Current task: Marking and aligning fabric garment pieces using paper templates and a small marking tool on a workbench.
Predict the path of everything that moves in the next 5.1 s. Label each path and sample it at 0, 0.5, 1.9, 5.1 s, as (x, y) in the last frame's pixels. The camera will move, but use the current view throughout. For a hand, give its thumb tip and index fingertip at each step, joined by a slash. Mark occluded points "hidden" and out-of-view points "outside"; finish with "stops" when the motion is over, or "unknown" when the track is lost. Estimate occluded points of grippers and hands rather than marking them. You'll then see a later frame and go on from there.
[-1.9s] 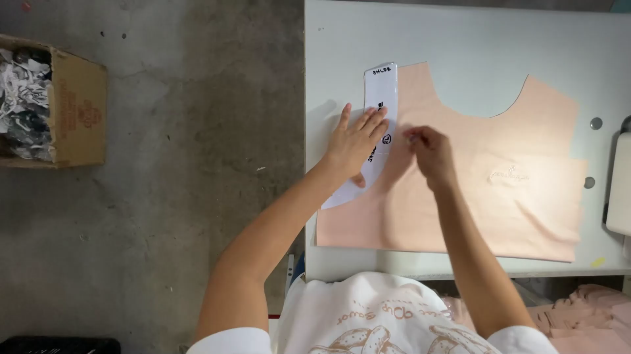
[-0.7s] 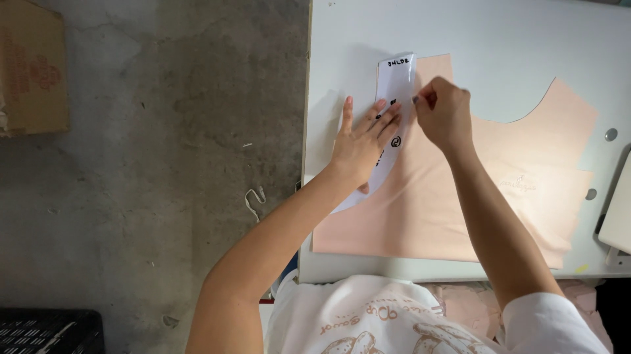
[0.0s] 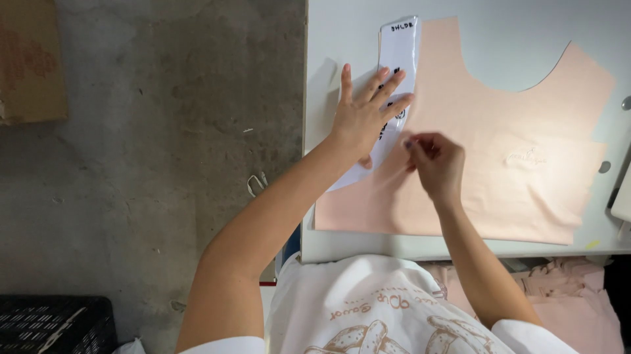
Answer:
curved white paper template: (388, 120) (388, 120) (366, 84) (373, 44)
pink fabric bodice piece: (468, 157) (468, 157) (466, 161) (596, 329)
small white tailor's chalk: (405, 144) (394, 150) hidden hidden
left hand: (364, 169)/(412, 95) (367, 161)/(412, 99) (346, 132)/(390, 60) (454, 282)/(449, 268)
right hand: (411, 142)/(410, 144) (400, 154)/(398, 159) (491, 195)/(492, 189) unknown

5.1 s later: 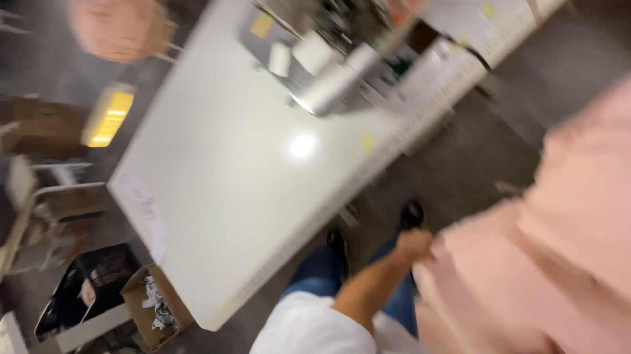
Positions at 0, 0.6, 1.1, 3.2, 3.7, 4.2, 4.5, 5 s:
curved white paper template: (144, 211) (144, 211) (144, 211) (144, 211) (144, 211) (144, 211) (144, 211) (152, 197)
pink fabric bodice piece: (493, 290) (518, 312) (512, 341) (82, 226) (234, 194) (234, 189) (220, 197) (248, 183)
left hand: (439, 262)/(430, 248) (436, 256)/(435, 252) (424, 303)/(431, 307) outside (178, 281)/(178, 280) (194, 286)/(183, 280) (201, 279)/(188, 277) (212, 260)/(202, 254)

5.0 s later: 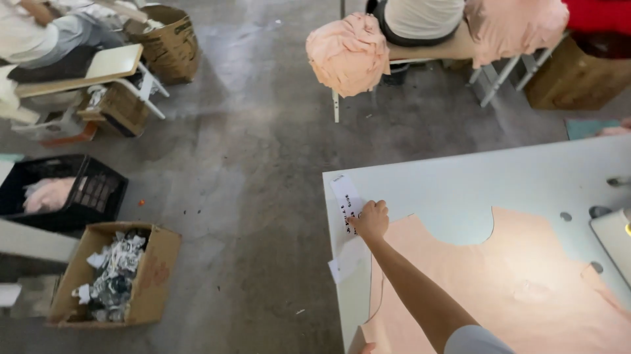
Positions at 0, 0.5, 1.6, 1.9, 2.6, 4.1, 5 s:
curved white paper template: (355, 224) (399, 219) outside outside outside (515, 293) (529, 266)
pink fabric bodice piece: (483, 295) (473, 311) (478, 286) (510, 345) (502, 279) (466, 277) (466, 277)
left hand: (354, 322)/(337, 305) (347, 346)/(345, 349) (347, 271)/(337, 267) (305, 227)/(271, 207) (333, 262)/(299, 249) (514, 251)/(526, 247) (519, 243)/(509, 225)
right hand: (348, 220)/(368, 210) (420, 212)/(414, 212) outside outside outside (600, 333)/(588, 312) (594, 323)/(597, 308)

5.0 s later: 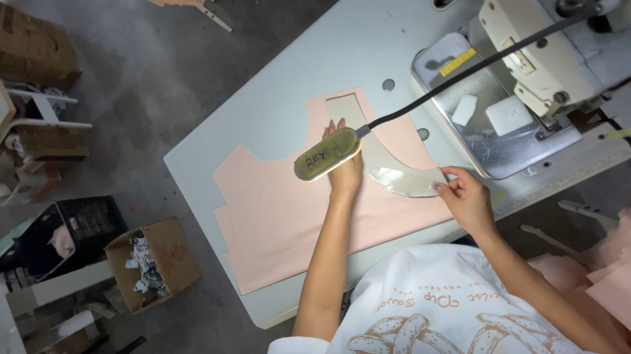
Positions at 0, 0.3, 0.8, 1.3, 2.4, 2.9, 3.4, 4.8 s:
curved white paper template: (371, 159) (374, 155) (378, 150) (381, 147) (385, 150) stops
small white tailor's chalk: hidden hidden hidden hidden (461, 188) (417, 186) (422, 186) (358, 116)
left hand: (354, 140)/(342, 124) (355, 134)/(346, 116) (363, 131)/(350, 112) (367, 130)/(368, 107) (416, 174)/(383, 126) (418, 173)/(375, 110) (417, 172)/(376, 109) (416, 178)/(385, 122)
right hand: (439, 190)/(443, 172) (429, 201)/(435, 168) (436, 194)/(437, 168) (439, 189)/(439, 168) (464, 194)/(446, 176) (423, 188)/(416, 184) (430, 186)/(426, 189) (364, 115)/(357, 112)

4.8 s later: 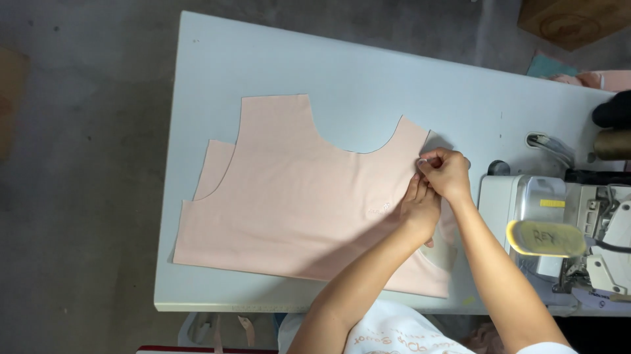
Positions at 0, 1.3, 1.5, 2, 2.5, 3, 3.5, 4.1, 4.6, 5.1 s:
curved white paper template: (436, 221) (436, 221) (436, 221) (436, 221) (436, 221) (422, 199) (324, 164) (236, 166) (237, 166) (240, 172)
small white tailor's chalk: (419, 161) (472, 194) (443, 245) (412, 225) (413, 243) hidden hidden hidden hidden (259, 174)
left hand: (427, 246)/(437, 185) (423, 245)/(437, 176) (425, 241)/(436, 174) (408, 192)/(431, 168) (413, 192)/(434, 167) (270, 227)/(257, 200) (150, 256)/(123, 223) (204, 268)/(184, 227) (206, 271)/(185, 229) (226, 204)/(249, 142)
right hand: (425, 166)/(421, 157) (473, 196)/(472, 190) (442, 243)/(444, 240) (411, 227)/(417, 221) (416, 244)/(416, 241) (410, 204)/(431, 196) (341, 182)/(335, 192) (268, 176)/(267, 182) (265, 177)/(270, 176) (255, 179)/(258, 160)

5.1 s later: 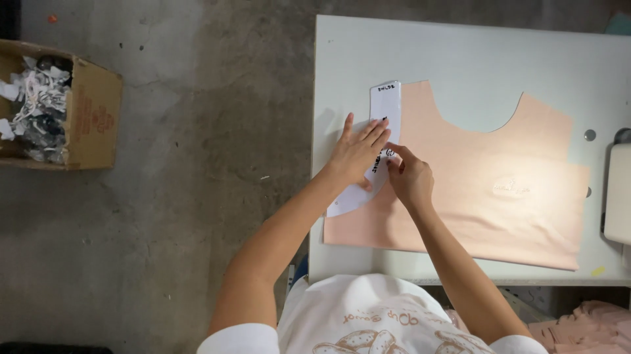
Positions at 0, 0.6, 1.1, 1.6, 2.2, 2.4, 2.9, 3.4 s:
curved white paper template: (378, 159) (379, 157) (379, 157) (379, 157) (379, 157) (379, 157) (379, 157) (372, 148)
small white tailor's chalk: (393, 160) (401, 131) (397, 75) (398, 157) (378, 191) (387, 197) (337, 210) (442, 215)
right hand: (391, 165)/(390, 147) (408, 131)/(405, 128) (407, 76)/(403, 80) (405, 160)/(400, 158) (386, 194)/(382, 195) (391, 198)/(381, 197) (347, 213)/(339, 210) (435, 212)/(433, 198)

